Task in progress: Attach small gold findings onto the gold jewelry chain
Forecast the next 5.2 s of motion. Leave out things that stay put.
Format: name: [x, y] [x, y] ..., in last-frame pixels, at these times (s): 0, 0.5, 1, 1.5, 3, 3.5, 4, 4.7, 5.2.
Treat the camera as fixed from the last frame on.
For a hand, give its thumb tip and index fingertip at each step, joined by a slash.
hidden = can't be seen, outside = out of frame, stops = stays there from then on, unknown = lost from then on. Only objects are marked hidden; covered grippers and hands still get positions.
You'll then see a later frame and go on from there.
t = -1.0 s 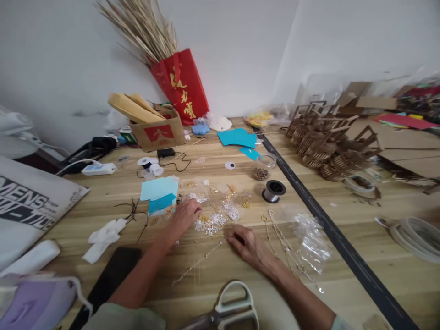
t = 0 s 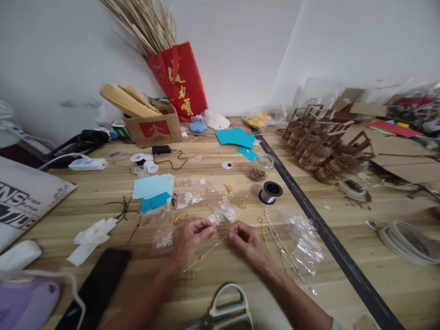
left hand: [215, 229]/[213, 229] [218, 232]/[216, 233] [218, 235]/[217, 232] [216, 235]/[214, 236] [217, 237]/[216, 236] [217, 237]/[215, 235] [218, 238]/[215, 234] [218, 239]/[218, 238] [219, 239]/[218, 239]
right hand: [228, 233]/[231, 240] [226, 234]/[230, 242] [222, 236]/[228, 244] [221, 237]/[226, 246] stops

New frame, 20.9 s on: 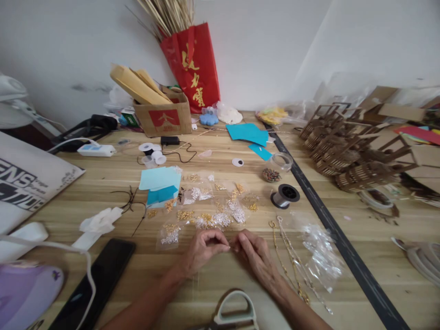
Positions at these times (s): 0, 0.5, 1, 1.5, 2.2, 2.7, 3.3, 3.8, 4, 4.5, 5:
thin gold beaded chain: [212, 258] [216, 256] [213, 259] [216, 258] [214, 258] [213, 257] [212, 256] [205, 259] stops
left hand: [230, 248]/[227, 251] [231, 247]/[228, 251] [229, 246]/[227, 251] [229, 246]/[226, 250] [228, 246]/[227, 250] [225, 243]/[225, 247] [225, 241]/[225, 245] [207, 218]/[208, 220] [206, 220]/[209, 221] [196, 223]/[201, 225] [196, 220]/[198, 225]
right hand: [239, 235]/[236, 253] [245, 232]/[242, 242] [230, 249]/[229, 253] [239, 246]/[243, 256] [231, 249]/[230, 253] [232, 245]/[231, 251] [232, 242]/[231, 249] [234, 239]/[234, 247] [234, 241]/[233, 249] stops

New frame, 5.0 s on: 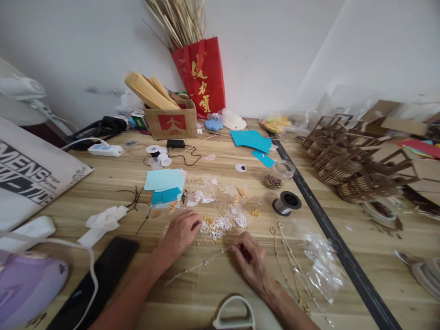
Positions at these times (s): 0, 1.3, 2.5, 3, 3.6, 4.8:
thin gold beaded chain: [204, 263] [206, 262] [208, 261] [212, 259] stops
left hand: [198, 222]/[201, 228] [222, 219]/[221, 224] [225, 232]/[225, 231] [230, 242]/[229, 240] [232, 244]/[230, 243] [231, 246]/[229, 245]

